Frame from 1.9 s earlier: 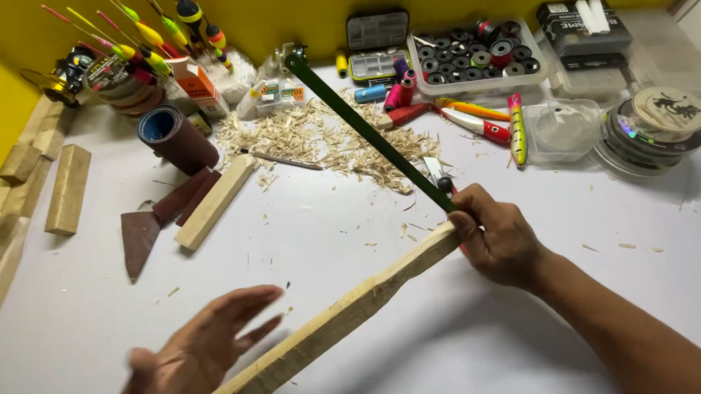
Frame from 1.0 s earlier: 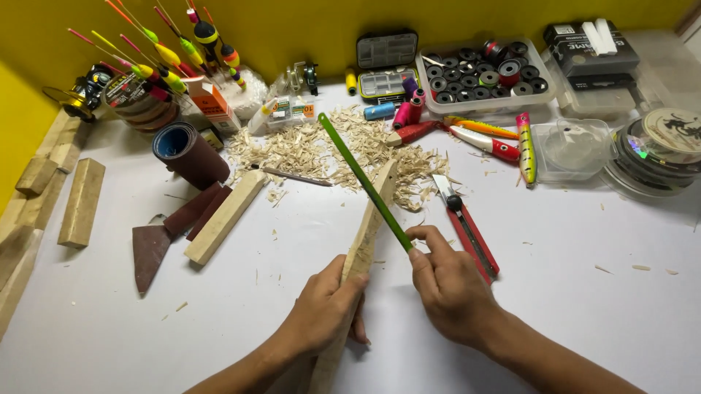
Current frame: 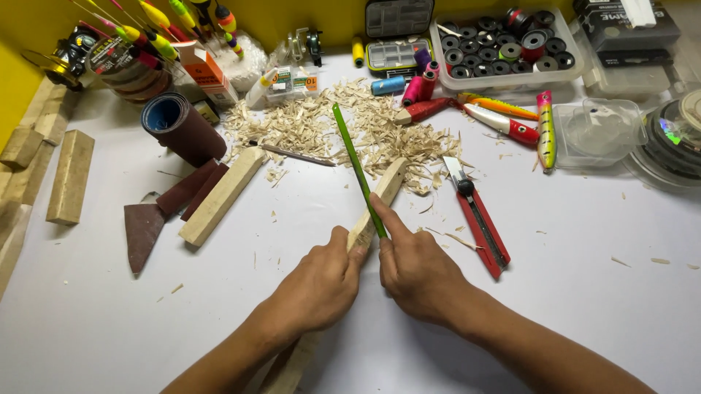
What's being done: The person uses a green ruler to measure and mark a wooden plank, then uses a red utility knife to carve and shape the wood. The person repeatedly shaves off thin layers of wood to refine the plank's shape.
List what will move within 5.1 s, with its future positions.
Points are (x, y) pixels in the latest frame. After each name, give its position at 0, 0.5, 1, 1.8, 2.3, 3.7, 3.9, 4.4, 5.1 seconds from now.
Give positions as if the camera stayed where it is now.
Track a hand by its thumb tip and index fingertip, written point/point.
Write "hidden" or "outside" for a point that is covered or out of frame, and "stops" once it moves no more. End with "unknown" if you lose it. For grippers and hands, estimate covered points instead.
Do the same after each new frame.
long carved wooden plank: (357, 241) (353, 230) (348, 227) (348, 230) (351, 230) (347, 226) (351, 230) stops
green ruler-like saw blade: (369, 202) (376, 252) (385, 286) (380, 277) (377, 273) (382, 279) (383, 272) (382, 271) (369, 229)
left hand: (361, 248)/(349, 259) (353, 238)/(342, 260) (353, 233)/(336, 258) stops
right hand: (389, 253)/(387, 264) (383, 300)/(376, 240) (412, 367)/(398, 307) (397, 357)/(389, 293) (390, 349)/(384, 288) (404, 359)/(386, 288) (405, 351)/(391, 280) (404, 351)/(390, 288) (384, 277)/(371, 223)

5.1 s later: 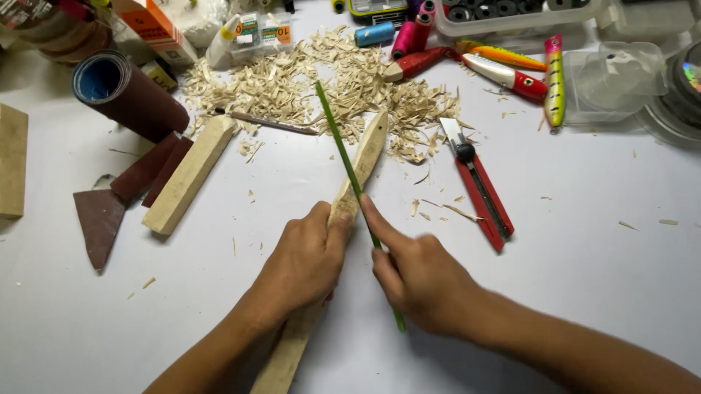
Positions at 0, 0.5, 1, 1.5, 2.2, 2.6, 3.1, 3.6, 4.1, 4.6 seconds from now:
green ruler-like saw blade: (360, 205) (363, 210) (368, 226) (356, 241) (406, 245) (381, 206) (351, 156) (365, 188) (388, 242) (364, 190)
left hand: (344, 209)/(330, 243) (345, 210)/(330, 243) (344, 210)/(331, 241) (339, 205)/(327, 237) (339, 206)/(323, 238) (346, 212)/(328, 238) (353, 222)/(336, 237) stops
right hand: (379, 256)/(362, 197) (382, 260)/(361, 201) (384, 279)/(368, 218) (378, 318)/(357, 248) (441, 316)/(451, 266) unknown

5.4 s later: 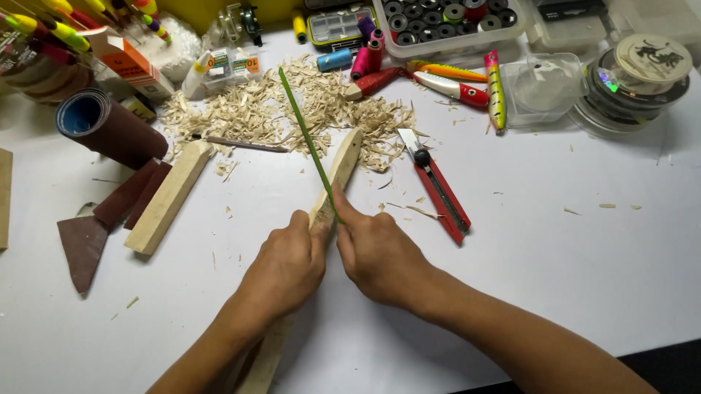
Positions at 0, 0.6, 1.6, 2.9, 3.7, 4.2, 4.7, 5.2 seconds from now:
green ruler-like saw blade: (321, 173) (332, 193) (323, 184) (322, 171) (317, 165) (329, 179) (354, 241) (351, 225)
left hand: (316, 222)/(309, 245) (323, 228)/(310, 246) (317, 221)/(308, 243) (326, 228)/(311, 248) (323, 227)/(309, 244) (329, 233)/(314, 246) (325, 230)/(311, 246) (319, 224)/(303, 246)
right hand: (350, 231)/(337, 189) (362, 259)/(343, 208) (353, 258)/(342, 210) (350, 237)/(338, 191) (346, 242)/(336, 193) (359, 252)/(347, 205) (395, 337)/(382, 286) (394, 304)/(377, 255)

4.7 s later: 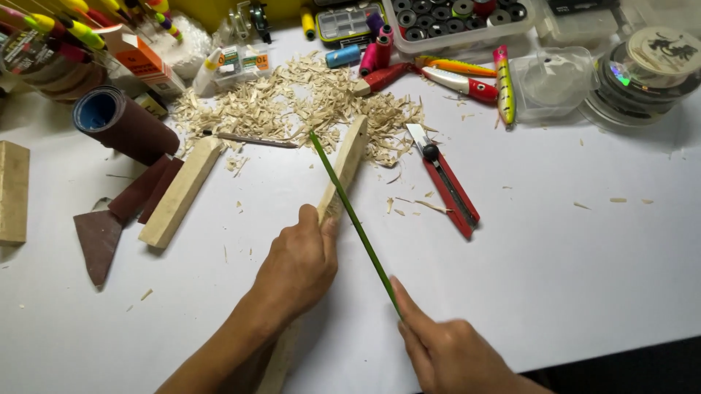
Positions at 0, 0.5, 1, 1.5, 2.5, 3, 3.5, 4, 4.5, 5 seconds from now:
long carved wooden plank: (329, 209) (326, 208) (334, 215) (326, 210) (335, 281) (342, 273) (334, 252) (343, 252) (343, 243) (343, 241)
green ruler-like saw blade: (363, 236) (360, 221) (358, 211) (326, 175) (382, 251) (399, 273) (389, 272) (351, 203) (356, 203) (385, 241)
left hand: (335, 225)/(321, 241) (328, 219)/(313, 242) (332, 226)/(318, 241) (329, 221)/(318, 239) (349, 300)/(332, 237) (337, 284)/(335, 248) (335, 266)/(327, 213) (340, 265)/(335, 213) (341, 263)/(339, 212) (342, 259)/(339, 211)
right hand: (405, 332)/(392, 281) (404, 298)/(386, 250) (395, 295)/(382, 247) (355, 235)/(345, 197) unknown

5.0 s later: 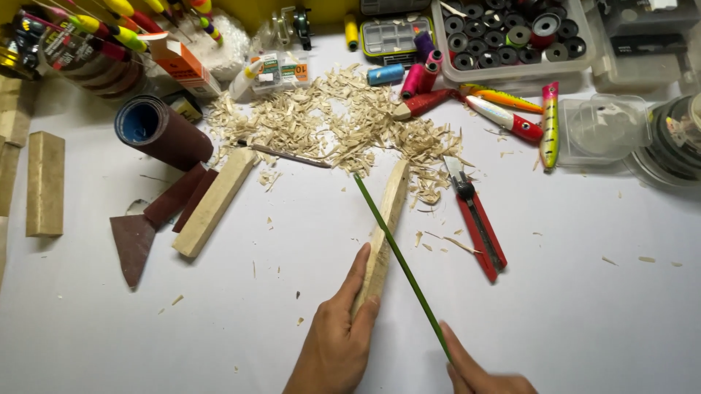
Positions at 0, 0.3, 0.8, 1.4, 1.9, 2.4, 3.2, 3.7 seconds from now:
long carved wooden plank: (371, 278) (367, 276) (368, 272) (360, 260) (380, 266) (373, 260) (363, 260) (363, 265)
green ruler-like saw blade: (407, 271) (371, 213) (364, 202) (371, 222) (402, 234) (410, 261) (422, 297) (379, 225)
left hand: (370, 299)/(368, 244) (367, 297)/(364, 242) (368, 286)/(363, 234) (361, 278)/(353, 227) (380, 289)/(377, 236) (373, 282)/(368, 230) (361, 277)/(356, 227) (362, 283)/(357, 230)
right hand: (434, 336)/(421, 289) (411, 297)/(399, 253) (400, 268)/(384, 225) (410, 298)/(397, 254) (446, 337)/(435, 297) unknown

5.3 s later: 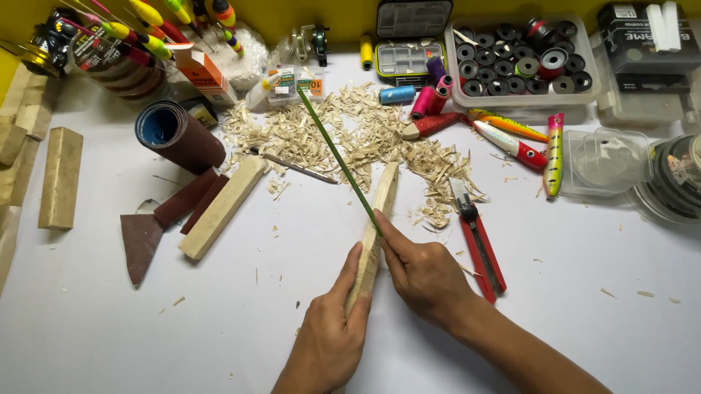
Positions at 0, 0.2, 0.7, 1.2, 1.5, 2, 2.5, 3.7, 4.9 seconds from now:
long carved wooden plank: (364, 276) (364, 275) (362, 270) (352, 278) (330, 273) (337, 275) (366, 289) (378, 282) (371, 277)
green ruler-like saw blade: (352, 183) (353, 185) (398, 270) (555, 250) (543, 248) (548, 251) (541, 236) stops
red utility knife: (478, 241) (478, 241) (478, 241) (478, 241) (478, 241) (478, 241) (478, 241) (426, 246) (478, 228)
left hand: (362, 294)/(361, 241) (363, 295)/(361, 241) (358, 288)/(357, 236) (355, 293)/(355, 264) (329, 289)/(329, 267) (335, 282)/(330, 279) (365, 302)/(345, 303) (378, 293)/(351, 307) (389, 279)/(363, 244)
right hand: (387, 250)/(376, 213) (385, 250)/(374, 214) (464, 354)/(433, 345) (587, 350)/(579, 308) (592, 331)/(585, 305) (587, 312)/(588, 291) (464, 262)/(494, 221) (433, 250)/(426, 231) (456, 214)/(459, 223)

